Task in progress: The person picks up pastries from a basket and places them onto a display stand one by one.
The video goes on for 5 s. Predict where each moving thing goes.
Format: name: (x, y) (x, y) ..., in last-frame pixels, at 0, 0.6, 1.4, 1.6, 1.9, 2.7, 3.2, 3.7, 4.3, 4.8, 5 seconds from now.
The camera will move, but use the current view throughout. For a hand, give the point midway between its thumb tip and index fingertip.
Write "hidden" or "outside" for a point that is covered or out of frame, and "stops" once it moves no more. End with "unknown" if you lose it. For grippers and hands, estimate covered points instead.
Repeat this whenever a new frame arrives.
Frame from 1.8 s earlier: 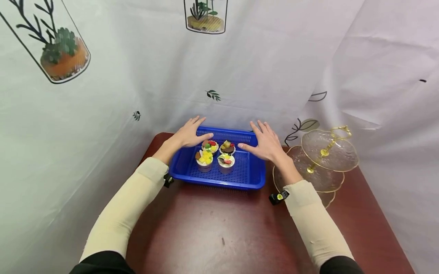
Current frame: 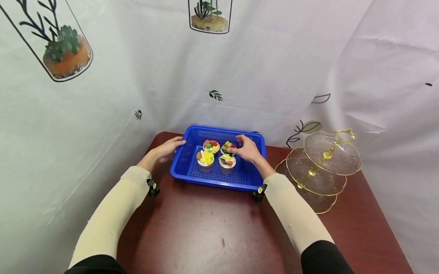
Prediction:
chocolate cupcake with yellow and red toppings: (228, 148) (229, 148) (228, 148) (228, 148) (229, 146) (233, 142) (237, 142) (243, 142) (259, 145) (282, 147) (295, 148)
right hand: (229, 144) (227, 147) (226, 151) (227, 151) (227, 149) (232, 142) (237, 142) (243, 143) (260, 147) (285, 150) (299, 152)

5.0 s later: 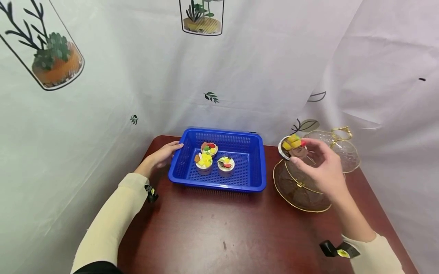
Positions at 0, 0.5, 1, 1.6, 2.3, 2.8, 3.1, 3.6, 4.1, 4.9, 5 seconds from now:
chocolate cupcake with yellow and red toppings: (292, 148) (330, 149) (358, 149) (353, 148) (349, 148) (355, 151) stops
right hand: (297, 151) (338, 154) (368, 155) (361, 153) (356, 150) (360, 148) (362, 138) (340, 116) (297, 114) (250, 126) (246, 127)

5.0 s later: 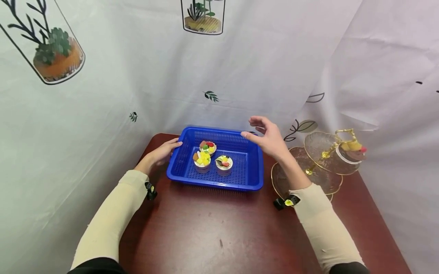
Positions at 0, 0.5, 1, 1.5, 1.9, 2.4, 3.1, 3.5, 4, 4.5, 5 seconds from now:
right hand: (245, 126) (228, 131) (217, 137) (211, 140) (209, 141) (209, 140) (206, 144) (206, 147) (205, 148) (205, 149) (205, 144)

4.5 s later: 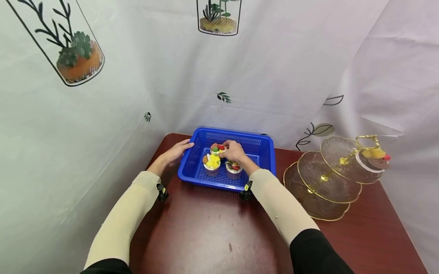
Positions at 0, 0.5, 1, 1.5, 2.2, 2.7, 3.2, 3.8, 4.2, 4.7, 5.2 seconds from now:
cupcake with red, green and yellow fruit: (218, 149) (219, 145) (222, 142) (232, 143) (264, 145) (291, 145) (316, 145) (338, 149) stops
right hand: (217, 150) (217, 145) (219, 142) (230, 143) (266, 146) (294, 147) (321, 148) (340, 151) (345, 151) (347, 151) (343, 154)

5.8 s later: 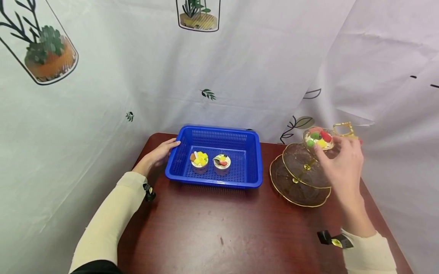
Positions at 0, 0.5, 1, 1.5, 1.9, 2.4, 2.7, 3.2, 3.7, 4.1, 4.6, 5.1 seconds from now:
right hand: (325, 143) (326, 142) (320, 139) (282, 135) (246, 143) (231, 145) (223, 147) (220, 151) (218, 158) (218, 162) stops

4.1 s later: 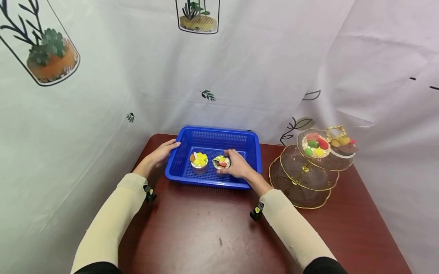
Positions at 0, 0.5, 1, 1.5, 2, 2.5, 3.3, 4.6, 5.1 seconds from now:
white cream cupcake with chocolate leaf and fruit: (221, 163) (221, 163) (221, 163) (221, 159) (232, 149) (256, 153) (281, 166) (296, 160) (299, 158)
right hand: (218, 163) (217, 166) (218, 166) (218, 161) (230, 150) (254, 155) (280, 170) (296, 166) (299, 161)

